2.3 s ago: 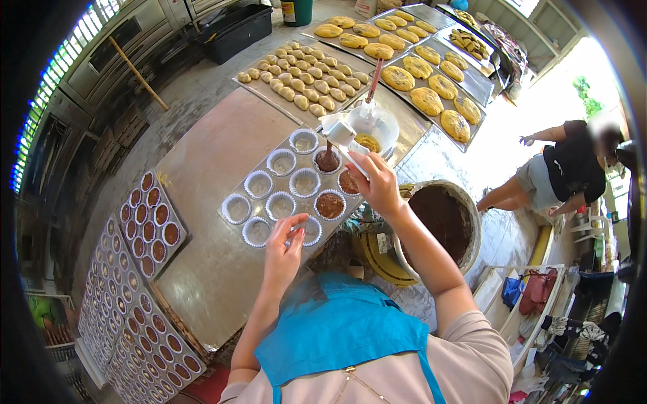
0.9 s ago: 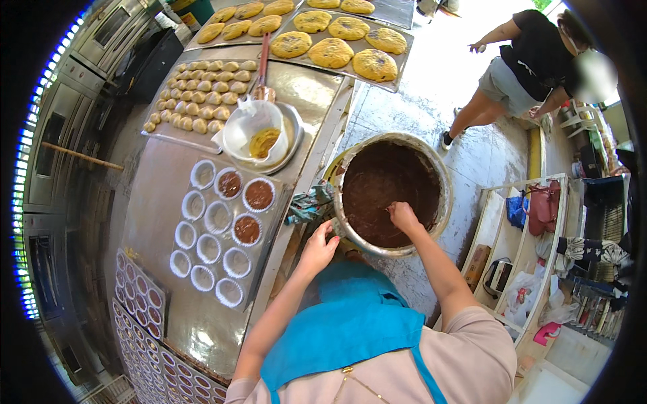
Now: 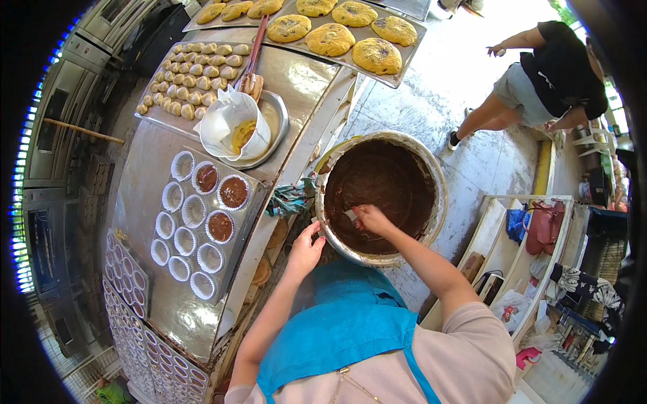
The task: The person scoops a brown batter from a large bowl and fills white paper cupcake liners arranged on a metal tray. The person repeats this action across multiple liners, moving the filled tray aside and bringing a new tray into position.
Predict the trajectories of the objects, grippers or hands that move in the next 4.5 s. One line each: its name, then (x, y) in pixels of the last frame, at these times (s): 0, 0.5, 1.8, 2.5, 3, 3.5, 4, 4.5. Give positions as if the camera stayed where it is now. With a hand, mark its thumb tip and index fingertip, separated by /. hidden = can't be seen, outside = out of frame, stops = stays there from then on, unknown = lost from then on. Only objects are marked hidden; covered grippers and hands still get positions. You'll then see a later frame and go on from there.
white measuring scoop: (352, 215) (351, 216) (148, 153) (176, 135) (284, 154) (347, 169) (353, 212) (348, 217)
left hand: (322, 239)/(319, 222) (317, 240)/(315, 222) (235, 284)/(240, 264) (271, 277)/(281, 259) (319, 248)/(313, 233) (330, 247)/(323, 229) (332, 246)/(334, 225) (329, 249)/(331, 225)
right hand: (352, 209)/(355, 222) (378, 203)/(377, 219) (171, 174)/(166, 167) (208, 127)/(208, 134) (377, 201)/(377, 211) (347, 176)/(349, 179) (354, 205)/(360, 217) (375, 202)/(374, 218)

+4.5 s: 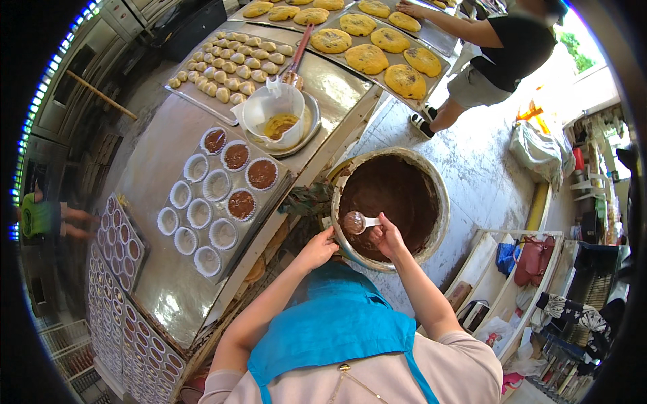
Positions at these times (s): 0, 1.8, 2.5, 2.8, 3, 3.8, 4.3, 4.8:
white measuring scoop: (357, 222) (205, 192) (238, 150) (375, 174) (369, 193) (348, 225) (364, 217) (222, 129)
left hand: (337, 248)/(341, 226) (247, 279)/(255, 259) (290, 263)/(298, 247) (329, 246)/(325, 231) (336, 235)/(335, 231) (332, 231)/(333, 233) (332, 235)/(333, 233) (299, 251)/(305, 244)
right hand: (384, 212)/(381, 226) (223, 209)/(217, 201) (278, 154)/(280, 171) (396, 190)/(388, 192) (379, 193)/(377, 194) (354, 224)/(355, 229) (391, 207)/(387, 215) (257, 108)/(254, 121)

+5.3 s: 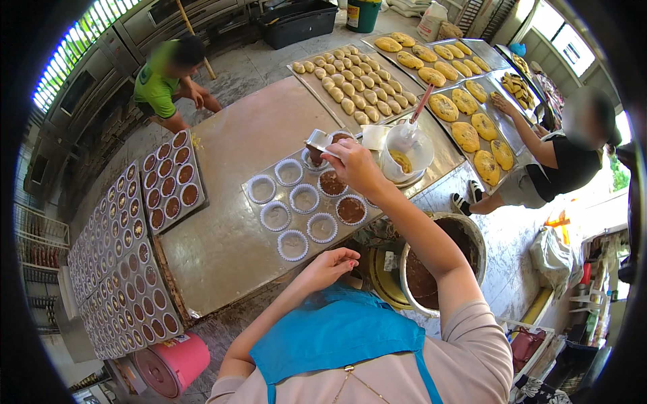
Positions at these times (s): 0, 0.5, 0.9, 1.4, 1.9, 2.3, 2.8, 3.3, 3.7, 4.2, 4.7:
white measuring scoop: (319, 141) (317, 139) (324, 141) (340, 123) (448, 227) (400, 242) (403, 265) (424, 262) (403, 192) (304, 191) (303, 180)
left hand: (353, 263)/(358, 258) (349, 263)/(354, 256) (350, 263)/(356, 258) (368, 269)/(372, 265) (393, 269)/(388, 261) (391, 264)/(390, 267) (391, 263)/(390, 266) (390, 267)/(388, 267) (368, 273)/(372, 272) (310, 251)/(312, 243) (287, 188)/(283, 168)
right hand: (327, 156)/(329, 151) (328, 165)/(330, 159) (339, 152)/(338, 152) (368, 138)/(363, 143) (462, 236)/(455, 239) (401, 250)/(400, 253) (408, 263)/(404, 271) (446, 263)/(441, 269) (439, 193)/(432, 201) (316, 203)/(320, 199) (318, 209)/(319, 200)

